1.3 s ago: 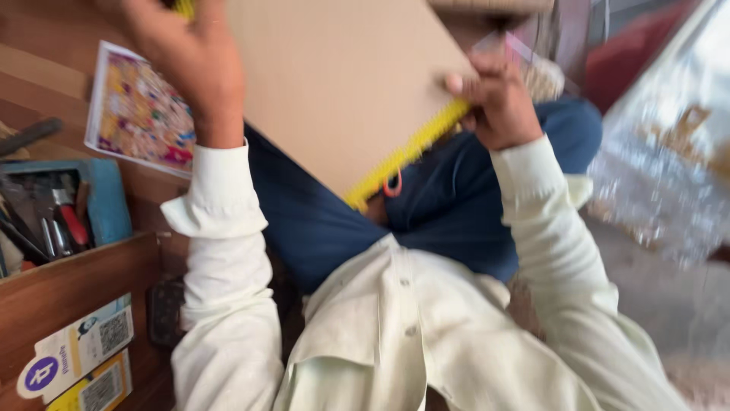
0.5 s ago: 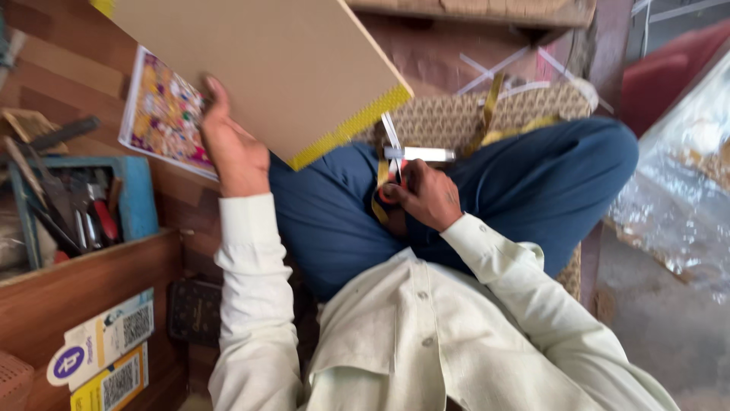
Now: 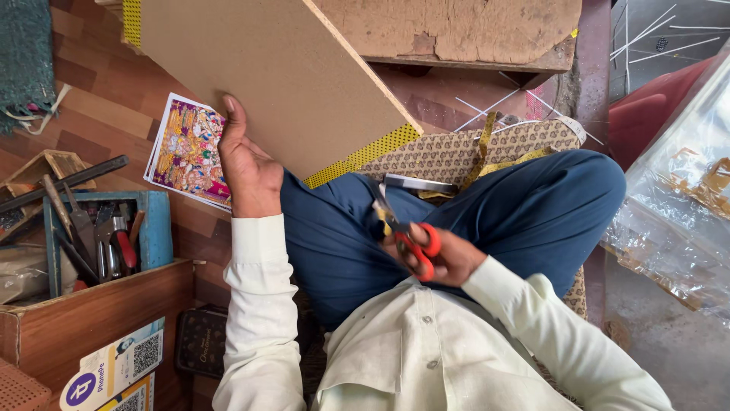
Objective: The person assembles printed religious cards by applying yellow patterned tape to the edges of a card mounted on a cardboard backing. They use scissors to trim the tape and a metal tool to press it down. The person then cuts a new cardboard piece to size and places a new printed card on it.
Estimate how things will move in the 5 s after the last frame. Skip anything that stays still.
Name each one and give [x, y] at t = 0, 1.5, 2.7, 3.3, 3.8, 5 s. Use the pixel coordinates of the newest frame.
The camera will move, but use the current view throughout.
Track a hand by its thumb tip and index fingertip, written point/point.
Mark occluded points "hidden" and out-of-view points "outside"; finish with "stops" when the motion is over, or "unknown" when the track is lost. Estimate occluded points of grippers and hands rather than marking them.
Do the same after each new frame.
deity picture board with yellow taped edges: [268, 69] [286, 85] [296, 89] [302, 93] [305, 99] [323, 102]
orange-handled scissors: [399, 228] [447, 208] [446, 208] [441, 202] [440, 201] [430, 173]
left hand: [226, 101]/[247, 84] [243, 104]/[256, 84] [256, 111]/[267, 92] [262, 116]/[270, 112] [269, 119]/[276, 121] [287, 132]/[290, 112]
right hand: [420, 230]/[395, 243] [443, 276]/[443, 199] [437, 280]/[441, 199] [431, 271]/[437, 193] [425, 261]/[432, 194] [413, 251]/[425, 167]

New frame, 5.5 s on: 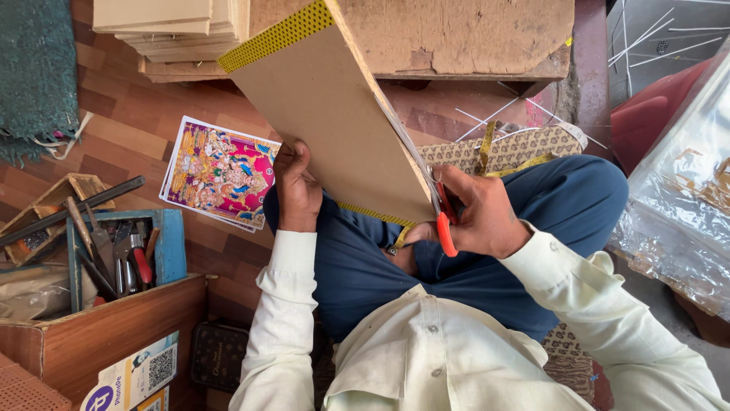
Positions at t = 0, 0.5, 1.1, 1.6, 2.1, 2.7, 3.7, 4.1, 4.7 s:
deity picture board with yellow taped edges: [336, 120] [348, 129] [359, 135] [371, 145] [349, 123] [298, 111] [405, 39] [403, 46] [406, 57]
orange-handled scissors: [431, 185] [431, 168] [433, 146] [438, 111] [476, 97] [431, 180] [419, 181] stops
left hand: [299, 148]/[302, 126] [309, 153]/[311, 132] [318, 153]/[324, 135] [333, 156]/[336, 144] [312, 147]/[312, 132] [217, 119]/[221, 93] [345, 89]/[348, 85] [359, 98]/[363, 97] [316, 60]/[307, 44]
right hand: [412, 241]/[432, 188] [409, 224]/[424, 158] [407, 207]/[425, 130] [408, 198]/[441, 128] [451, 167]/[463, 123] [444, 212]/[447, 187] [494, 62]/[483, 63] [497, 78]/[489, 79] [495, 87]/[498, 87]

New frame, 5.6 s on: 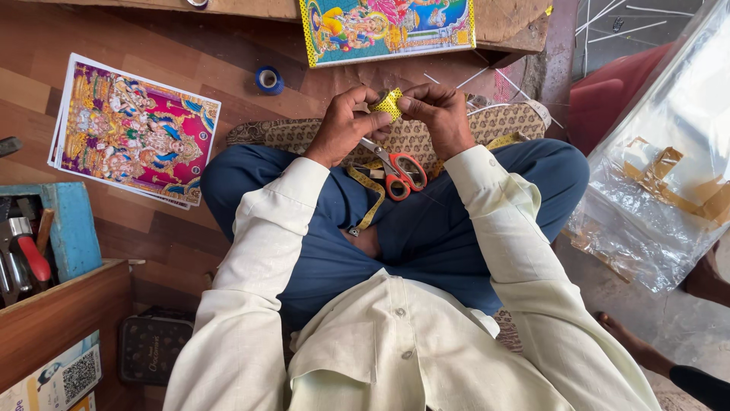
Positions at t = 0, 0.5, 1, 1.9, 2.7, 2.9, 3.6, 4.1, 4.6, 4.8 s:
yellow patterned tape roll: [388, 106] [363, 96] [294, 75] [298, 74] [297, 72] [298, 72] [301, 77] stops
left hand: [389, 116]/[385, 107] [380, 107]/[359, 102] [317, 77]/[299, 75] [315, 71]/[310, 68] [316, 67]/[308, 62] [315, 65]/[308, 61] [314, 66]/[307, 64] [313, 64]/[311, 63] stops
right hand: [403, 100]/[401, 99] [438, 69]/[441, 74] [478, 45]/[476, 57] [477, 43]/[476, 55] [477, 44]/[478, 43] [478, 44]/[479, 44] [481, 45]/[482, 43] [348, 101]/[337, 69] [427, 83]/[453, 42] [449, 61]/[473, 32]

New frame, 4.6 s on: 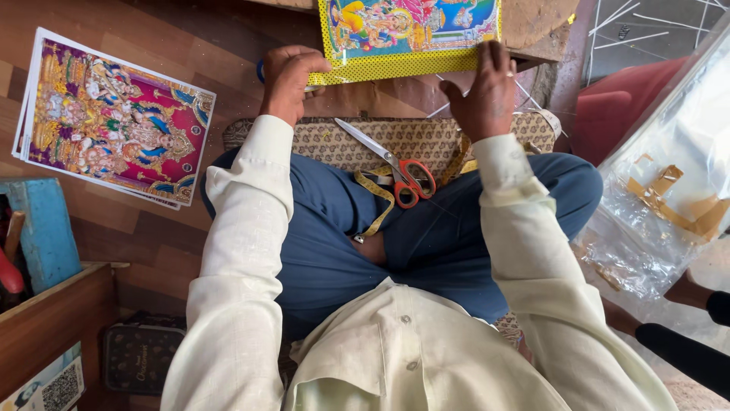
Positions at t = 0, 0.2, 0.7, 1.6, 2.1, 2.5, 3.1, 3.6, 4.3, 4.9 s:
deity picture board with yellow taped edges: [411, 23] [411, 23] [411, 23] [411, 23] [411, 23] [411, 23] [411, 23] outside [392, 90] [415, 80]
orange-handled scissors: [390, 160] [390, 160] [390, 160] [357, 157] [352, 134] [354, 136] [384, 156] stops
yellow patterned tape roll: [314, 79] [314, 80] [318, 88] [323, 89] [324, 86] [324, 88] outside outside outside outside
left hand: [324, 63]/[323, 60] [323, 63]/[325, 62] [336, 65]/[334, 60] [334, 61]/[336, 62] [334, 62]/[336, 67] [332, 63]/[330, 70] outside outside [341, 69]/[323, 45] [311, 35]/[311, 34]
right hand: [442, 89]/[473, 47] [466, 67]/[494, 37] [452, 97]/[462, 83] [369, 168]/[350, 170] [348, 150]/[343, 138] [347, 156]/[345, 138] [399, 170]/[401, 136] [414, 31]/[416, 21] [461, 71]/[454, 56] [498, 76]/[498, 60]

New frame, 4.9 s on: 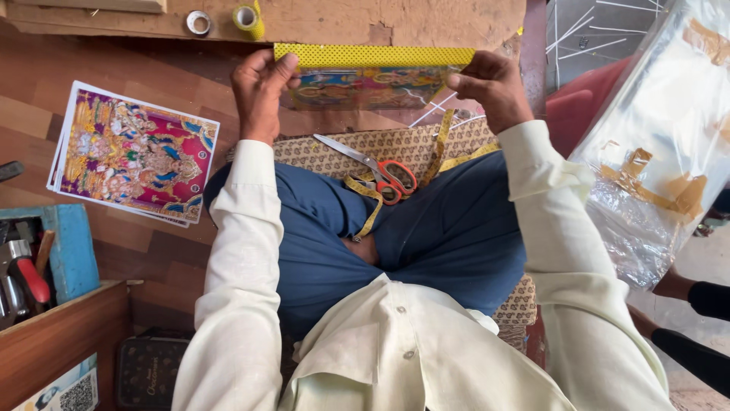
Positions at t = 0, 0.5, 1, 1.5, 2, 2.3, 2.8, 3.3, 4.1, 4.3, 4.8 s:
deity picture board with yellow taped edges: [374, 76] [370, 83] [361, 82] [355, 82] [373, 86] [374, 84] [373, 85] [374, 79] [395, 38] [391, 48] [373, 32]
left hand: [292, 57]/[293, 58] [286, 63]/[288, 70] [291, 55]/[293, 72] [292, 53]/[297, 68] [327, 73]/[326, 60] [359, 76]/[365, 61] [345, 68]/[349, 65] [306, 65]/[279, 44] outside outside [312, 77]/[315, 78]
right hand: [456, 77]/[455, 65] [465, 62]/[464, 68] [427, 63]/[451, 28] [379, 55]/[392, 59] [378, 58]/[390, 59] [379, 53]/[383, 52] [393, 76]/[390, 62] [442, 66]/[458, 45] [495, 55]/[473, 58] [475, 55]/[461, 58] [448, 64]/[437, 68]

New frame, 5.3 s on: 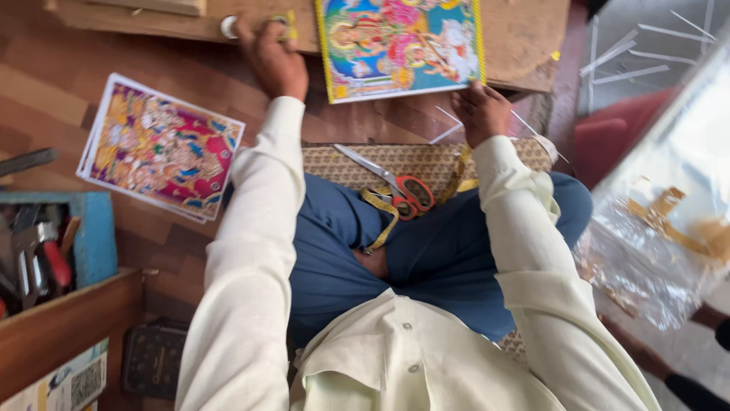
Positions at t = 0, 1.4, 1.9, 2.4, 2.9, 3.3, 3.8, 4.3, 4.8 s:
yellow patterned tape roll: [282, 27] [376, 142] [376, 141] [387, 162] [390, 168] [390, 168] [390, 168] [390, 168] [394, 159]
left hand: [290, 36]/[282, 20] [372, 153]/[365, 143] [372, 155]/[365, 143] [381, 179]/[382, 169] [311, 218]/[257, 188] [377, 217]/[353, 185] [356, 184]/[324, 142] [395, 179]/[389, 143] [394, 171]/[395, 158]

